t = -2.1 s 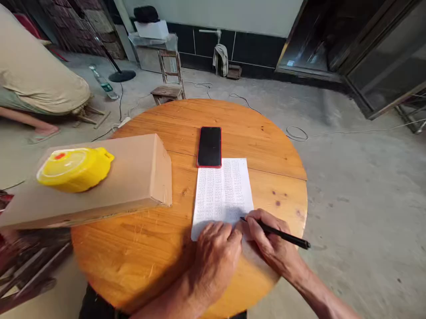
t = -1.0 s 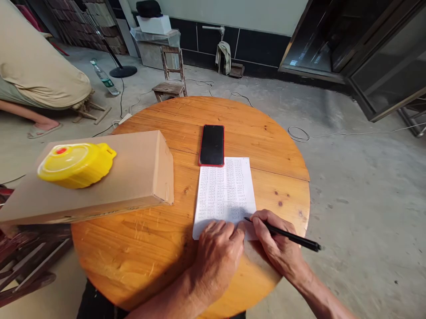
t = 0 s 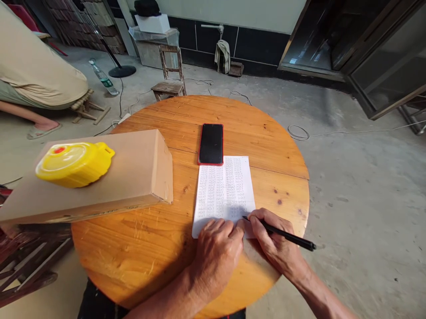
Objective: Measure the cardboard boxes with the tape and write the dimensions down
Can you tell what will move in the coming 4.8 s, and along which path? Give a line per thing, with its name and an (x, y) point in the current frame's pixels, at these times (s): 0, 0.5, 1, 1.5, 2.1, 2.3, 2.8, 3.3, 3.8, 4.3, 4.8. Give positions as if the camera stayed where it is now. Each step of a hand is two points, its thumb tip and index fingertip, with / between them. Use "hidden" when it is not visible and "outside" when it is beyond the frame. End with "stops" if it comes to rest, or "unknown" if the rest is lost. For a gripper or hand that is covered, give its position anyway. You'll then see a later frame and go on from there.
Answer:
black pen: (280, 232) (284, 231) (283, 230) (282, 231) (287, 231) (287, 231) (284, 231) (289, 231) (284, 231) (285, 231) (289, 227)
left hand: (235, 231)/(240, 238) (236, 231)/(245, 224) (236, 232)/(244, 227) (236, 232)/(242, 230) (237, 231)/(244, 224) (237, 231)/(246, 223) (236, 231)/(245, 225) (236, 232)/(247, 223) (236, 231)/(246, 223) (238, 231)/(246, 223) (237, 238)/(245, 228)
right hand: (254, 217)/(252, 229) (257, 216)/(253, 223) (256, 216)/(253, 222) (256, 216)/(252, 223) (259, 218)/(256, 224) (259, 216)/(256, 222) (257, 216)/(254, 223) (262, 216)/(258, 225) (259, 215)/(256, 223) (259, 217)/(256, 226) (267, 212)/(265, 203)

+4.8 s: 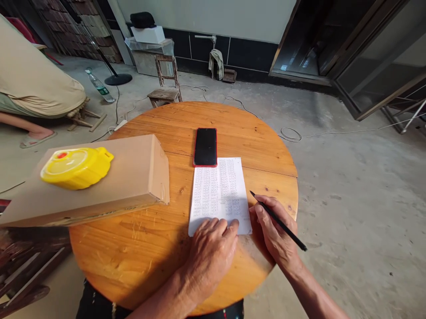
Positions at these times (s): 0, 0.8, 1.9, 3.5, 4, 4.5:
black pen: (279, 221) (225, 188) stops
left hand: (231, 234)/(238, 224) (206, 233)/(213, 228) (205, 234)/(212, 237) unknown
right hand: (258, 207)/(256, 199) (233, 180)/(221, 176) (262, 247)/(244, 237) (225, 232)/(233, 202) (218, 257)/(223, 227) (220, 264)/(222, 242)

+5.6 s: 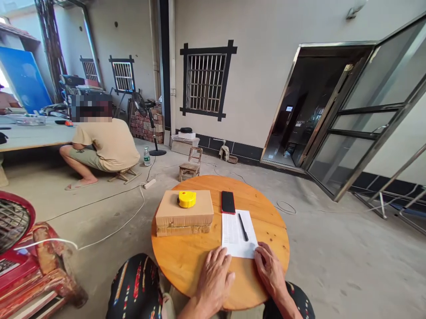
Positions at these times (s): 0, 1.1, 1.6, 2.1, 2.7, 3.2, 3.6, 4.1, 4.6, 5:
black pen: (243, 228) (243, 228) (243, 228) (243, 228) (243, 228) (241, 228) (237, 223) (235, 215) stops
left hand: (233, 274)/(232, 257) (223, 266)/(226, 255) (222, 264)/(225, 258) unknown
right hand: (257, 252)/(253, 253) (251, 264)/(249, 252) (237, 215)/(236, 211) (217, 201)/(220, 195) (221, 200)/(222, 195) (243, 224)/(246, 230) (244, 225)/(244, 230) (250, 233)/(248, 237) (259, 263)/(253, 258) (260, 265)/(255, 263)

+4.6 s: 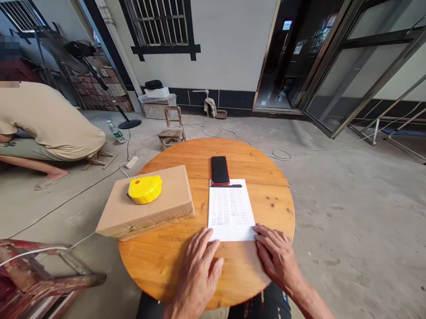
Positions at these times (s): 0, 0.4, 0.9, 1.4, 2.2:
yellow tape measure: (145, 189) (145, 189) (145, 189) (145, 189) (213, 154)
left hand: (214, 257)/(219, 244) (212, 257)/(218, 246) (212, 258)/(219, 249) (180, 282)/(186, 262) (106, 214)/(110, 203)

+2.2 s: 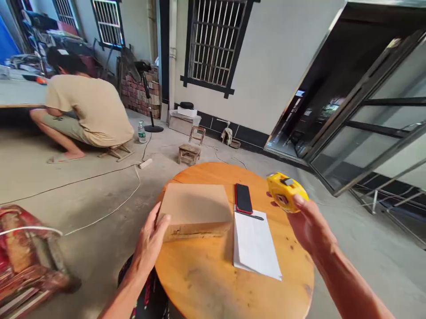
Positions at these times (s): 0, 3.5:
yellow tape measure: (286, 192) (261, 223)
brown cardboard box: (195, 211) (206, 224)
left hand: (169, 212)/(164, 202) (176, 223)/(171, 212)
right hand: (290, 196)/(275, 185) (254, 222)/(238, 222)

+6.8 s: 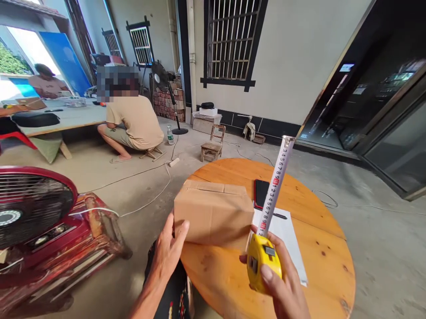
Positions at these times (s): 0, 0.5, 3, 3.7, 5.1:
black pen: (275, 214) (275, 214) (275, 214) (275, 214) (327, 277)
yellow tape measure: (264, 263) (241, 261) (213, 203) (205, 185) (205, 185)
brown cardboard box: (214, 206) (213, 199) (207, 199) (209, 194) (207, 197)
right hand: (259, 254)/(259, 231) (240, 237)/(229, 235) (214, 216)/(204, 193) (243, 196)/(242, 190) (351, 292)/(328, 286)

